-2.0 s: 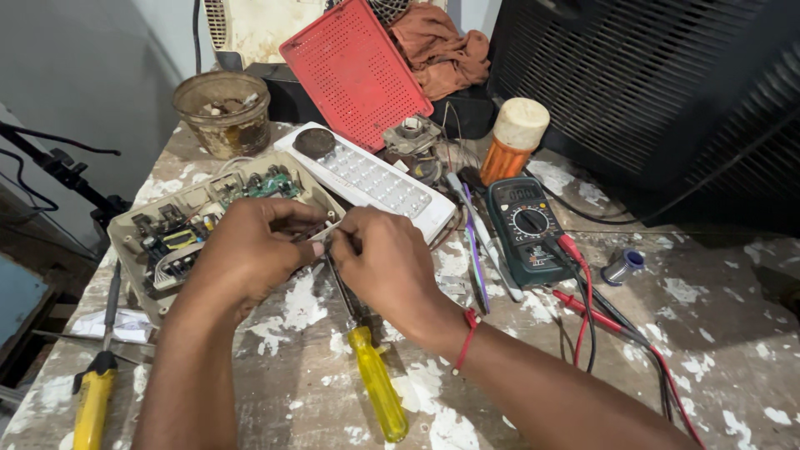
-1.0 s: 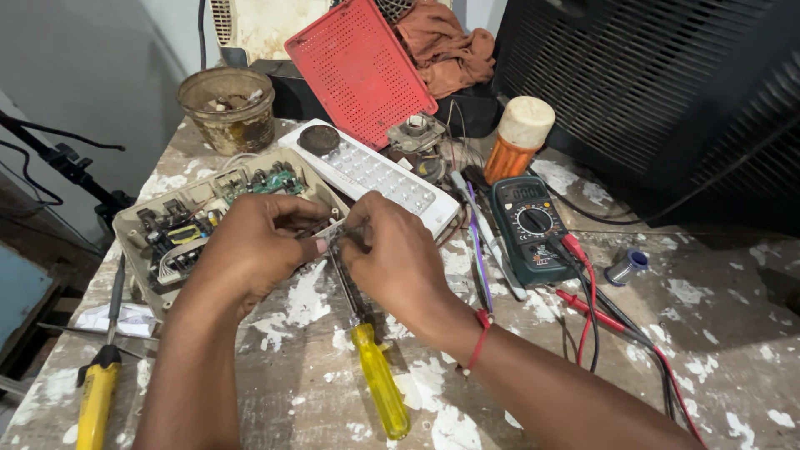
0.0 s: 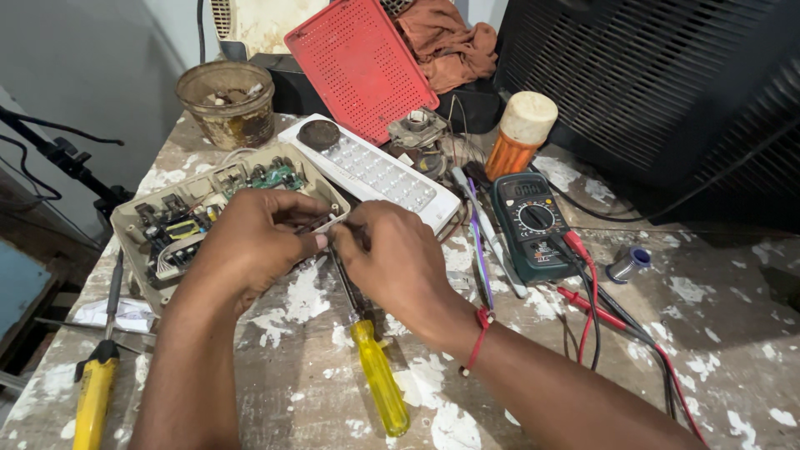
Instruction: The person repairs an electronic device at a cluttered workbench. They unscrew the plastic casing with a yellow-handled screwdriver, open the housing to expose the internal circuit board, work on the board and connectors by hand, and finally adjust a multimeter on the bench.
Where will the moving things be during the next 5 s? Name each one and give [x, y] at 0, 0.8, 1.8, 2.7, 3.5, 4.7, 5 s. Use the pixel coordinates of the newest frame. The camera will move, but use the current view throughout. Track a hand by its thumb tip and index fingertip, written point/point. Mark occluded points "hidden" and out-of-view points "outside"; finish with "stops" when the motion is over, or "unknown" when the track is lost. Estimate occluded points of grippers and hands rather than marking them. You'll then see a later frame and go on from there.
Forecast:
beige plastic device casing with circuit boards: [225, 222] [222, 214] [233, 209] [233, 209] [233, 209] [231, 218] [235, 219]
left hand: [321, 250]/[326, 215] [299, 222]/[316, 195] [462, 218]/[465, 205] [579, 275]/[561, 227] [560, 270]/[533, 227] [289, 227]/[289, 221] [288, 233]/[286, 226]
right hand: [339, 232]/[352, 229] [324, 204]/[342, 199] [497, 231]/[492, 218] [675, 309]/[659, 297] [693, 287]/[684, 269] [353, 223]/[344, 214] [353, 218]/[336, 205]

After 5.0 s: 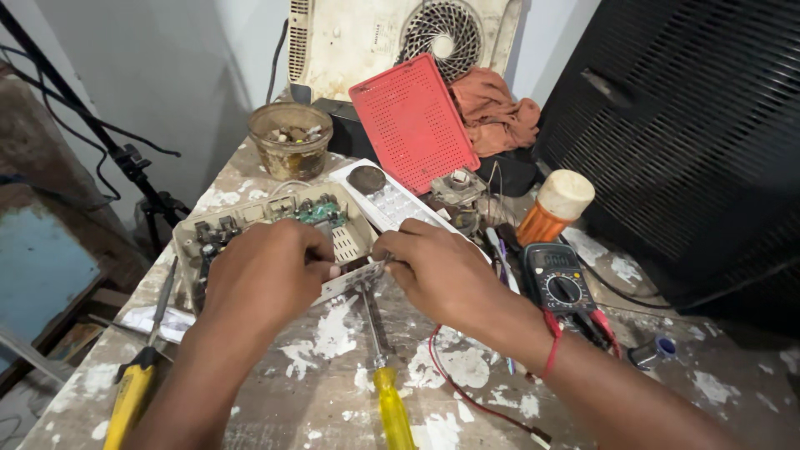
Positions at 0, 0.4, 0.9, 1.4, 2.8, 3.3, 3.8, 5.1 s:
beige plastic device casing with circuit boards: [270, 244] [277, 240] [275, 238] [269, 245] [248, 223] [244, 225] [224, 225] [222, 211]
yellow-handled screwdriver: [385, 380] [385, 380] [412, 374] [409, 365] [443, 289] [440, 287] [433, 287] [436, 276]
left hand: [331, 274]/[329, 266] [328, 270]/[325, 263] [331, 269]/[333, 249] [363, 295]/[361, 253] [349, 224]/[328, 201] [349, 236]/[334, 209] [349, 248]/[336, 225] [343, 226]/[324, 200]
right hand: [392, 270]/[379, 255] [369, 375]/[411, 361] [399, 363]/[427, 350] [399, 381]/[437, 363] [448, 303]/[465, 291] [451, 320]/[452, 286] [453, 309]/[449, 289] [455, 311]/[462, 283]

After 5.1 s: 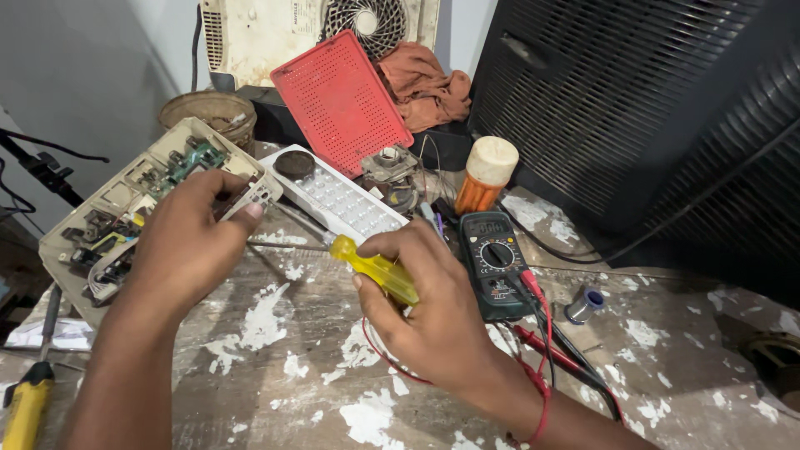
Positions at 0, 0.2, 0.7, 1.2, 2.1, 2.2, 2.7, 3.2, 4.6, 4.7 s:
left hand: [259, 210]/[240, 186] [258, 208]/[239, 190] [258, 203]/[238, 181] [255, 201]/[238, 183] [254, 201]/[235, 181] [253, 198]/[233, 179] [252, 197]/[230, 179] [254, 193]/[235, 176] [254, 205]/[237, 187] [255, 204]/[238, 184]
right hand: [365, 281]/[370, 252] [378, 250]/[388, 224] [359, 266]/[377, 232] [357, 282]/[370, 244] [379, 262]/[407, 212] [372, 266]/[397, 217] [371, 265]/[402, 210] [366, 269]/[387, 220] [378, 258]/[397, 216] [393, 256]/[393, 226]

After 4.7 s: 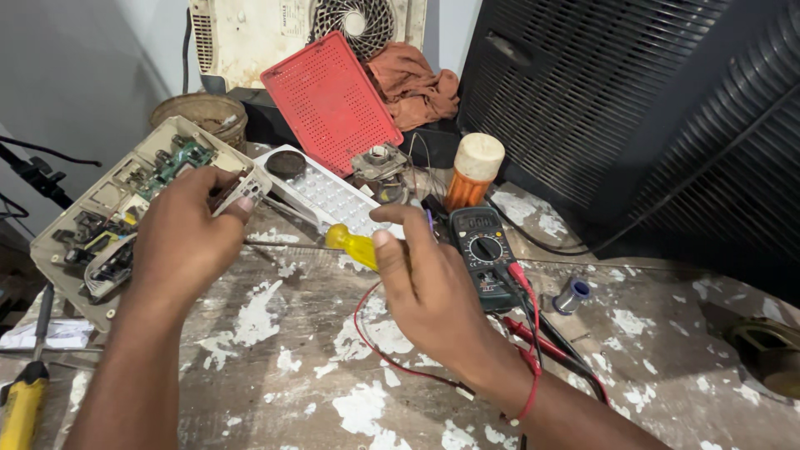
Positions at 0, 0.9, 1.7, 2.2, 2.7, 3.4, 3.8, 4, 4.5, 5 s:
right hand: [383, 249]/[383, 221] [375, 250]/[384, 223] [351, 262]/[364, 224] [368, 256]/[372, 233] [356, 262]/[378, 223] [354, 261]/[371, 225] [356, 264]/[372, 229] [354, 264]/[368, 227] [353, 272]/[371, 229] [363, 251]/[385, 219]

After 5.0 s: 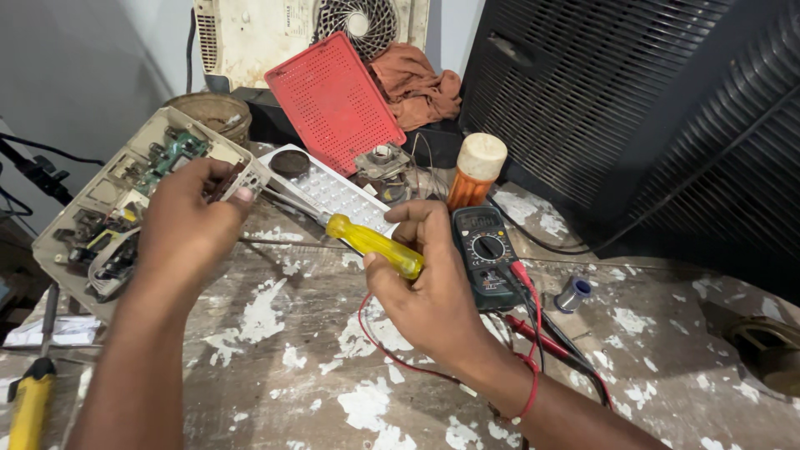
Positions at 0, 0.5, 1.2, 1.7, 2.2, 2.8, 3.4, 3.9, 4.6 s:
yellow-handled screwdriver: [339, 226] [337, 225] [340, 230] [341, 232] [338, 234] [343, 226] [329, 318] [328, 326] [328, 326]
right hand: [370, 248]/[391, 216] [361, 246]/[381, 207] [387, 230]/[371, 232] [386, 231]/[361, 239] [375, 239]/[371, 223] [363, 247]/[389, 206] [364, 260]/[364, 252] [359, 282]/[371, 272] [270, 193]/[276, 200]

